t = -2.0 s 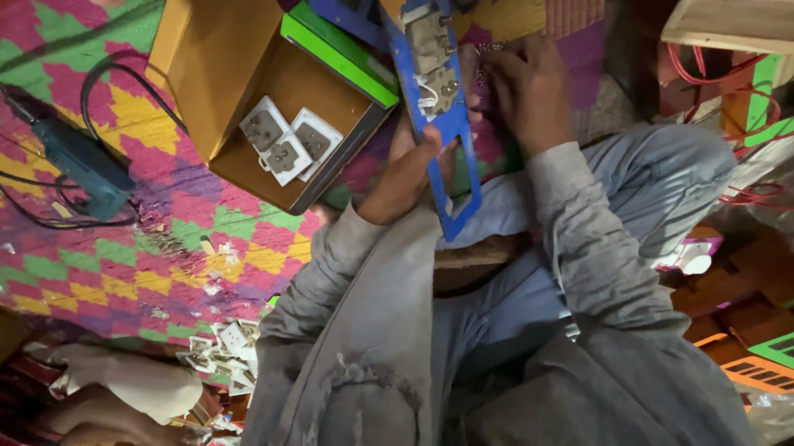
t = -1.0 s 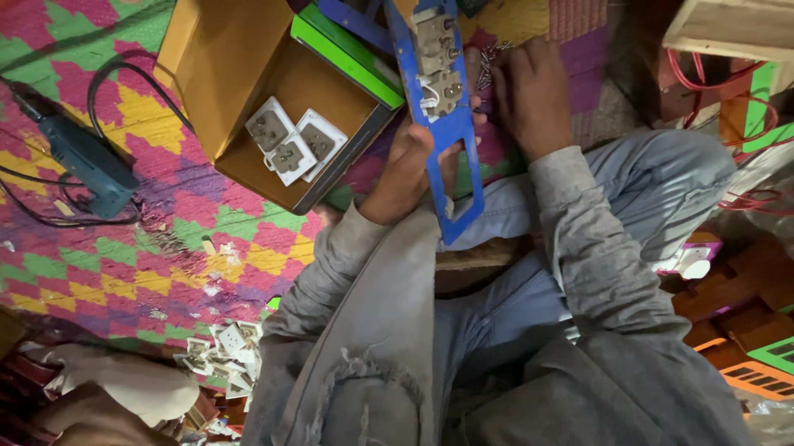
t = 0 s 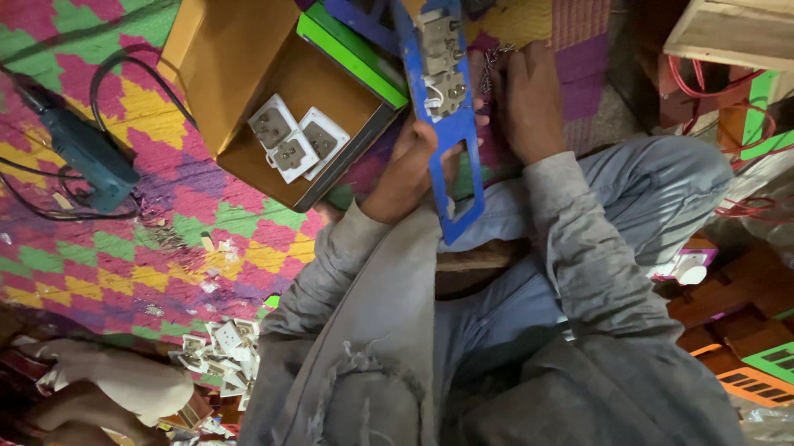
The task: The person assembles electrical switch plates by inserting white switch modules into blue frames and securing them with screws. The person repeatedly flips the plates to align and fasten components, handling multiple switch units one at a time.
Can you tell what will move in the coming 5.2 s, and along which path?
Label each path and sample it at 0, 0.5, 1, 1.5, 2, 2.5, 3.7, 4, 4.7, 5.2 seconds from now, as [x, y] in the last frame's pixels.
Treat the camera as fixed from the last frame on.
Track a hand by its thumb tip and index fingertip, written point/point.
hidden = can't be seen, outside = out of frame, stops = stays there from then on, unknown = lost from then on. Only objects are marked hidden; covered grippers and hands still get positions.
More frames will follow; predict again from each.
left hand: [424, 126]/[457, 90] [421, 126]/[457, 93] [439, 133]/[456, 116] [415, 115]/[460, 109] [410, 112]/[456, 103] [416, 115]/[457, 92] [417, 125]/[447, 102] [433, 139]/[455, 111] [452, 152]/[457, 111] [450, 149]/[449, 106]
right hand: [497, 75]/[505, 67] [509, 97]/[514, 90] [479, 114]/[481, 101] [474, 111]/[478, 100] [471, 115]/[479, 109] [469, 124]/[483, 106] [465, 115]/[478, 111] [461, 138]/[470, 106] [461, 144]/[463, 135] [466, 144]/[485, 105]

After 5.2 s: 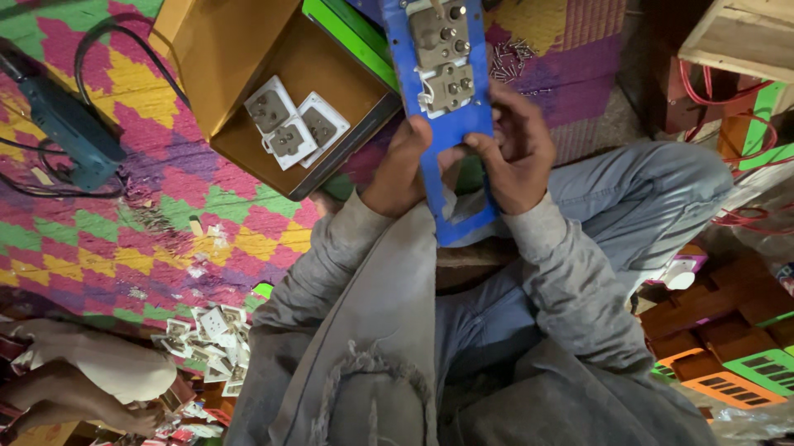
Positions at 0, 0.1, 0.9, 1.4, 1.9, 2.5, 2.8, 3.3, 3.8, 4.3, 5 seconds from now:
blue switch plate with white socket module: [447, 105] [446, 105] [453, 105] [456, 106] [559, 141] [471, 177] [480, 174] [483, 175] [479, 181] stops
left hand: [456, 145]/[457, 100] [459, 147]/[457, 104] [439, 133]/[464, 103] [456, 146]/[460, 99] [528, 211]/[496, 107] [484, 126]/[488, 107] [499, 138]/[511, 88] [504, 142]/[514, 86] [508, 157]/[524, 99] [507, 149]/[491, 56] [511, 151]/[506, 74]
right hand: [471, 140]/[494, 101] [466, 136]/[478, 103] [472, 135]/[495, 103] [471, 135]/[493, 103] [576, 125]/[591, 85] [541, 68]/[549, 48] [529, 65]/[536, 51] [553, 62]/[564, 53] [497, 124]/[495, 121] [488, 132]/[500, 117] [500, 132]/[498, 122]

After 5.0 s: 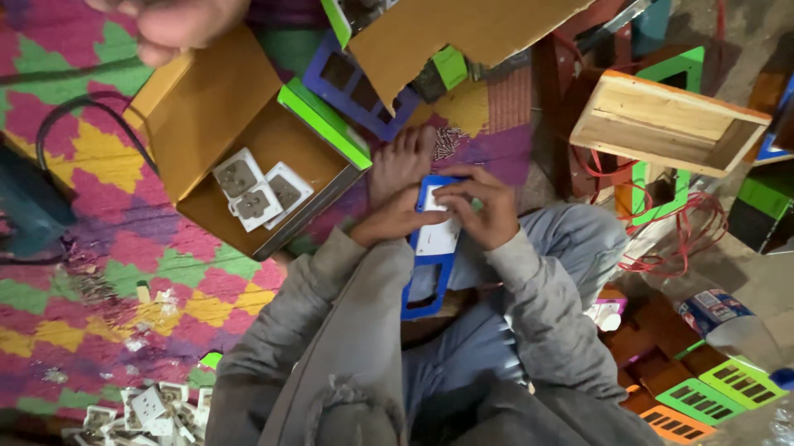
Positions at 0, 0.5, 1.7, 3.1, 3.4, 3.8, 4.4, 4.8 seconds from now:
blue switch plate with white socket module: [433, 243] [432, 243] [465, 205] [408, 201] [420, 204] [425, 203] stops
left hand: [454, 214]/[446, 153] [456, 214]/[443, 146] [497, 228]/[463, 128] [377, 141]/[424, 131] [394, 140]/[442, 145] [402, 145]/[447, 153] stops
right hand: [444, 199]/[442, 191] [446, 193]/[446, 176] [511, 164]/[511, 178] [475, 140]/[481, 137] [458, 138]/[466, 128] [455, 133]/[460, 122] [456, 132]/[466, 130] [462, 134]/[467, 128]

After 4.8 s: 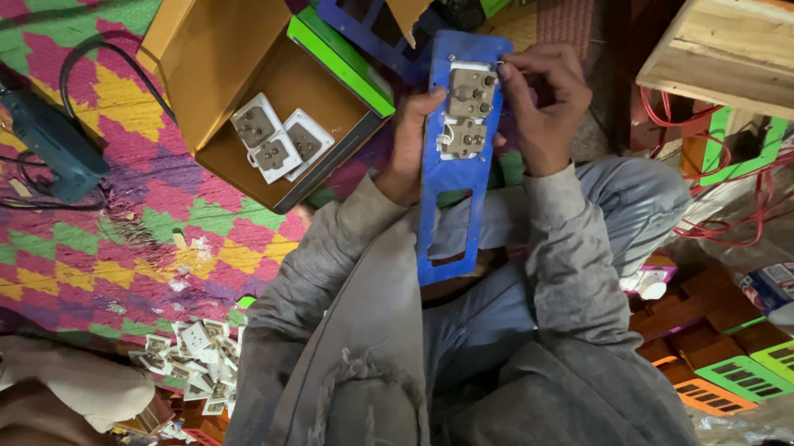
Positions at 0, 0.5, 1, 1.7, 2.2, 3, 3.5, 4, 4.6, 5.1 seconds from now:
blue switch plate with white socket module: [459, 155] [461, 156] [464, 154] [462, 153] [463, 156] [464, 154] [487, 150] [418, 146] [394, 136] [397, 130]
left hand: [435, 89]/[488, 98] [443, 96]/[487, 92] [447, 96]/[493, 91] [433, 93]/[490, 89] [437, 94]/[493, 90] [439, 92]/[494, 89] [495, 126]/[469, 72] [418, 154]/[409, 119] [399, 150]/[383, 114] [408, 142]/[387, 107]
right hand: [504, 71]/[511, 62] [517, 72]/[527, 60] [512, 69]/[518, 57] [504, 86]/[504, 72] [501, 95]/[513, 58] [501, 92]/[511, 69] [516, 139]/[522, 96] [539, 103]/[548, 99] [505, 81]/[513, 78] [512, 99]/[516, 93]

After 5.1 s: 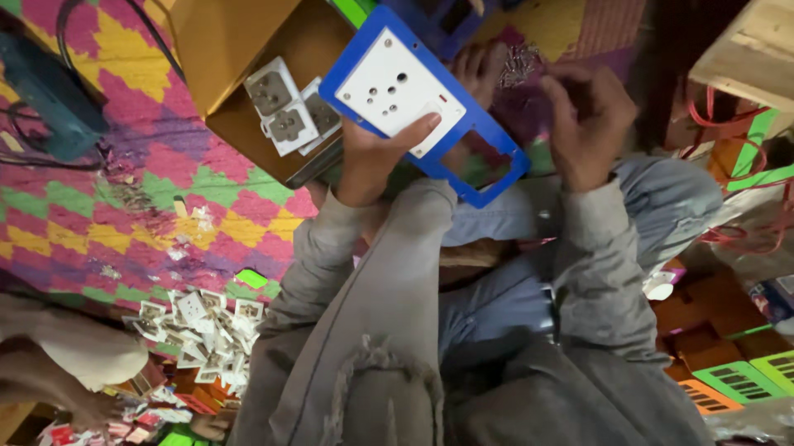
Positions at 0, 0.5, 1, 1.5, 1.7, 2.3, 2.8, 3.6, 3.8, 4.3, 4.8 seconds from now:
blue switch plate with white socket module: [422, 108] [425, 111] [425, 112] [422, 108] [425, 107] [450, 109] [457, 108] [446, 116] [440, 116] [440, 120] [444, 123]
left hand: [433, 121]/[413, 82] [444, 128]/[424, 86] [447, 130]/[432, 90] [444, 121]/[425, 83] [450, 128]/[431, 89] [471, 141]/[449, 85] [475, 142]/[459, 98] [467, 131]/[454, 93] stops
right hand: [547, 83]/[552, 77] [481, 118]/[482, 113] [484, 117]/[489, 106] [509, 120]/[501, 112] [497, 120]/[490, 114] [489, 126]/[514, 102] [493, 131]/[519, 107] [492, 133]/[499, 113] [489, 141]/[496, 119] [484, 145]/[491, 123] [487, 149]/[495, 123]

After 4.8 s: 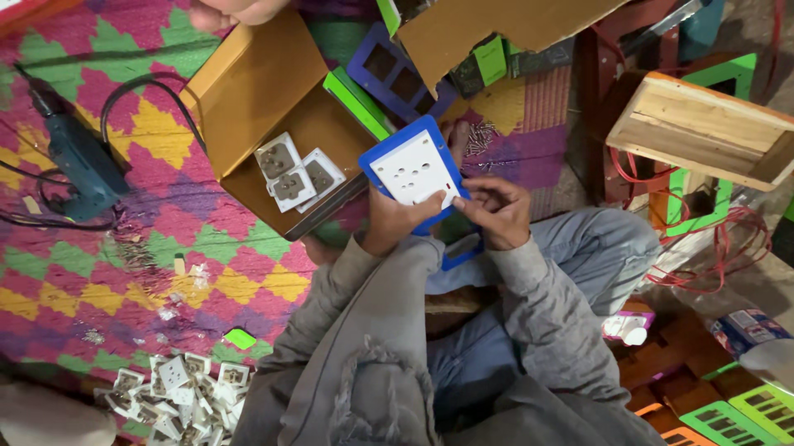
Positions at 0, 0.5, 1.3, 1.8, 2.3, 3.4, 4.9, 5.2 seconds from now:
blue switch plate with white socket module: [423, 186] [408, 180] [397, 284] [428, 276] [460, 193] [449, 218] [440, 207] [410, 194]
left hand: [443, 194]/[431, 163] [439, 188]/[419, 152] [334, 217]/[388, 223] [445, 176]/[466, 104] [389, 302]/[420, 218] [420, 316]/[451, 212] [335, 274]/[423, 241] [327, 250]/[402, 211]
right hand: [461, 207]/[466, 186] [448, 207]/[456, 197] [458, 323]/[467, 298] [493, 358]/[470, 343] [487, 261]/[471, 246] [451, 288]/[458, 267] [455, 266]/[456, 253] [434, 254]/[435, 239]

